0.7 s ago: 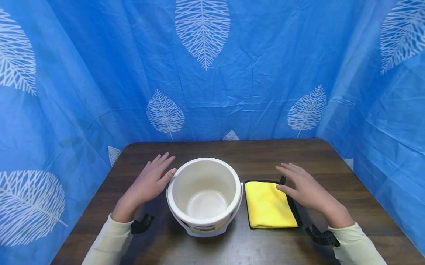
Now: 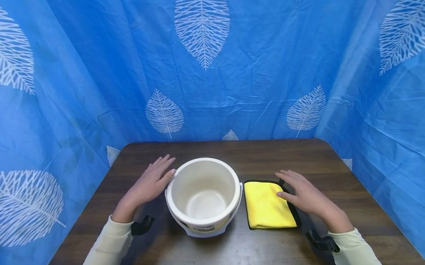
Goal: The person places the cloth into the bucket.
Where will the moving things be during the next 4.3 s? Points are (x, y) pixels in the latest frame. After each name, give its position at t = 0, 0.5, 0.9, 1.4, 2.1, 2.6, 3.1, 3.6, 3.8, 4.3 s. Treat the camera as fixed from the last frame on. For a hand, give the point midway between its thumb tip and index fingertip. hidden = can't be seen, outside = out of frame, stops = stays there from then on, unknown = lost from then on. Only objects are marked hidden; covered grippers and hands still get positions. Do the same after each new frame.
right hand: (278, 186) (277, 188) (276, 190) (275, 194) (275, 198) (276, 201) stops

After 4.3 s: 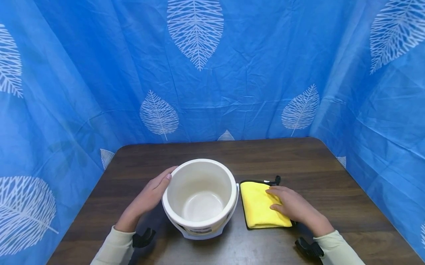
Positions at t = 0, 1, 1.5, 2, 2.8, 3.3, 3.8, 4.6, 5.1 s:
yellow cloth with black trim: (266, 205) (266, 205) (265, 204) (265, 203) (265, 199) (264, 195) (264, 191) (266, 186) (266, 184)
right hand: (271, 202) (271, 199) (271, 198) (271, 195) (272, 191) (272, 187) (273, 184) (275, 180) (277, 178)

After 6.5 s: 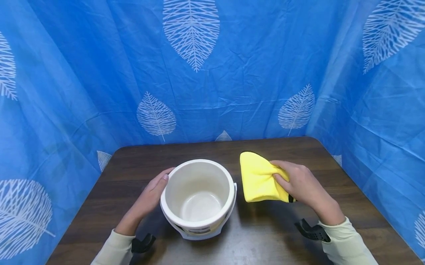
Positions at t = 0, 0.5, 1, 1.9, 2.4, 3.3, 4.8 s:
yellow cloth with black trim: (264, 178) (264, 175) (264, 175) (261, 174) (259, 172) (256, 171) (242, 171)
right hand: (274, 171) (274, 168) (274, 167) (272, 166) (269, 164) (265, 162) (252, 159)

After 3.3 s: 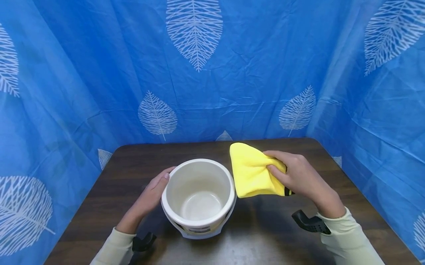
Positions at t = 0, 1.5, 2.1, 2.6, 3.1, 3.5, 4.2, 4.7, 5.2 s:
yellow cloth with black trim: (257, 171) (244, 171) (234, 172) (227, 174) (222, 175) (220, 177) (216, 181) (214, 184) (212, 187)
right hand: (267, 162) (254, 159) (244, 161) (236, 163) (232, 164) (229, 165) (223, 167) (220, 169) (217, 171)

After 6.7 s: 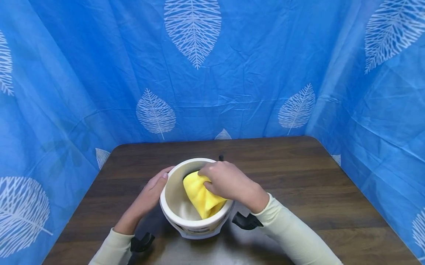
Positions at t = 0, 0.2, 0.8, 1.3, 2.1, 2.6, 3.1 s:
right hand: (203, 181) (203, 182) (203, 185) (203, 187) (201, 190) (200, 189) (201, 182)

